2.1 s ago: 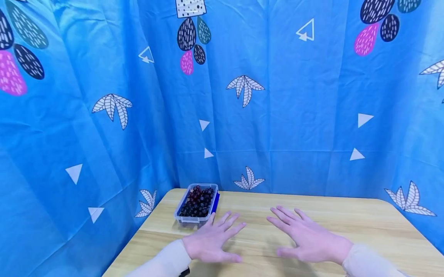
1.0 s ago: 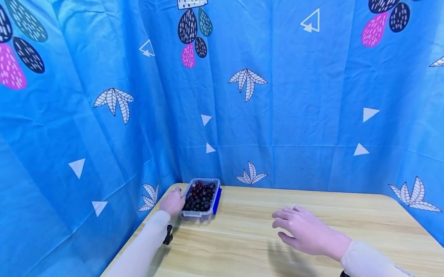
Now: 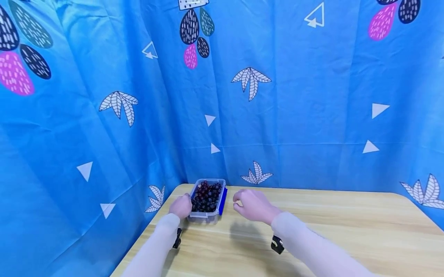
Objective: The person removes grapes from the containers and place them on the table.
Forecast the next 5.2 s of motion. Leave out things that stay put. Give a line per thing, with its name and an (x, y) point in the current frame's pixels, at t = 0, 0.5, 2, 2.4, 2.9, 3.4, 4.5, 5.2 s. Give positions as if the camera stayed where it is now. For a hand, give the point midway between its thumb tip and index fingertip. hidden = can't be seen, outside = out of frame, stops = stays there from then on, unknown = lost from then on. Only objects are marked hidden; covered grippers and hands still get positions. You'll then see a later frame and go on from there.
clear plastic container with blue clips: (207, 201) (208, 201) (216, 206) (223, 210) (229, 216) (235, 222) (239, 228) (240, 228)
bunch of black grapes: (205, 204) (205, 204) (215, 209) (221, 214) (228, 220) (234, 226) (238, 232) (239, 233)
bunch of dark purple grapes: (215, 192) (215, 192) (224, 196) (231, 200) (238, 205) (244, 208) (250, 214) (250, 214)
left hand: (186, 200) (186, 200) (196, 205) (201, 211) (207, 218) (212, 223) (218, 213) (221, 209)
right hand: (231, 204) (219, 194) (228, 208) (234, 208) (242, 212) (248, 216) (254, 222) (255, 221)

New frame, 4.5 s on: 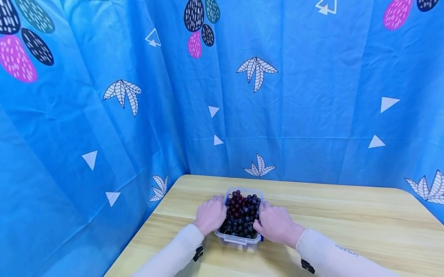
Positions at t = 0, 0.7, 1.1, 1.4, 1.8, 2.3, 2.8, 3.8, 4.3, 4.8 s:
bunch of dark purple grapes: (252, 206) (253, 207) (254, 220) stops
right hand: (255, 214) (257, 214) (257, 215) (252, 212) (237, 217) (229, 224) (225, 227) stops

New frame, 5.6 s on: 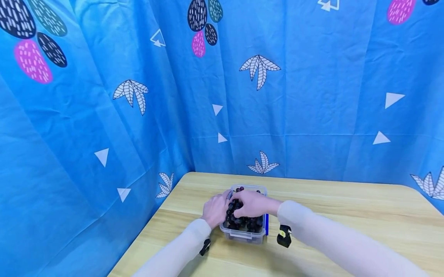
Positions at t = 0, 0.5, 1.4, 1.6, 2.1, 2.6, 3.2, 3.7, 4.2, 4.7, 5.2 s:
bunch of black grapes: (240, 215) (244, 204) (269, 197) (273, 200) (280, 208) (283, 211) (286, 206) (285, 206) (281, 208) stops
right hand: (229, 210) (234, 191) (261, 182) (266, 185) (275, 193) (279, 198) (282, 193) (282, 192) (279, 194) (282, 203) (282, 203)

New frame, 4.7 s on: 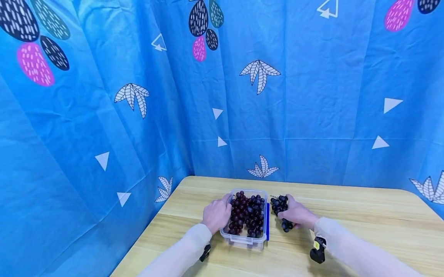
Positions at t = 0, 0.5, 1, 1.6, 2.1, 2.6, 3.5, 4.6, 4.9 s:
bunch of black grapes: (283, 213) (283, 213) (282, 218) (278, 225) (280, 225) stops
right hand: (282, 207) (283, 207) (281, 211) (276, 214) (279, 209) (277, 209) (279, 203) (254, 200) (249, 198)

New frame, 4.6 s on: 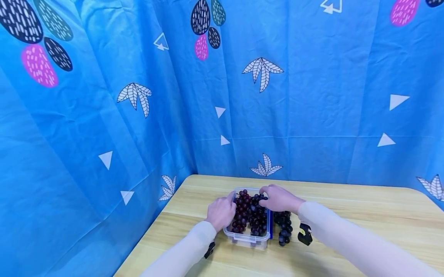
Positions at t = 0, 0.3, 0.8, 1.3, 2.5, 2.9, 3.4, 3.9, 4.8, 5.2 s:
right hand: (257, 199) (251, 197) (247, 199) (249, 199) (252, 201) (251, 202) (250, 202) (251, 198) (250, 197) (249, 194)

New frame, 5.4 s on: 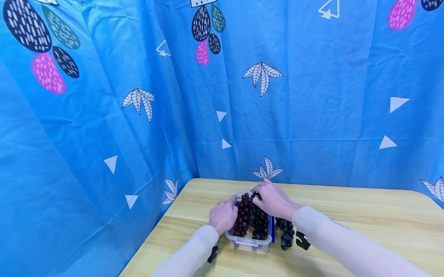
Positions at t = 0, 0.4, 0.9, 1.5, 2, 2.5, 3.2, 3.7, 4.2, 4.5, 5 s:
bunch of dark purple grapes: (259, 220) (259, 220) (258, 220) (257, 219) (257, 218) (257, 218) (257, 219) (257, 218) (258, 217) (256, 213) (257, 206)
right hand: (251, 195) (250, 198) (250, 205) (245, 218) (247, 215) (247, 210) (244, 207) (247, 208) (248, 202) (247, 197) (248, 187)

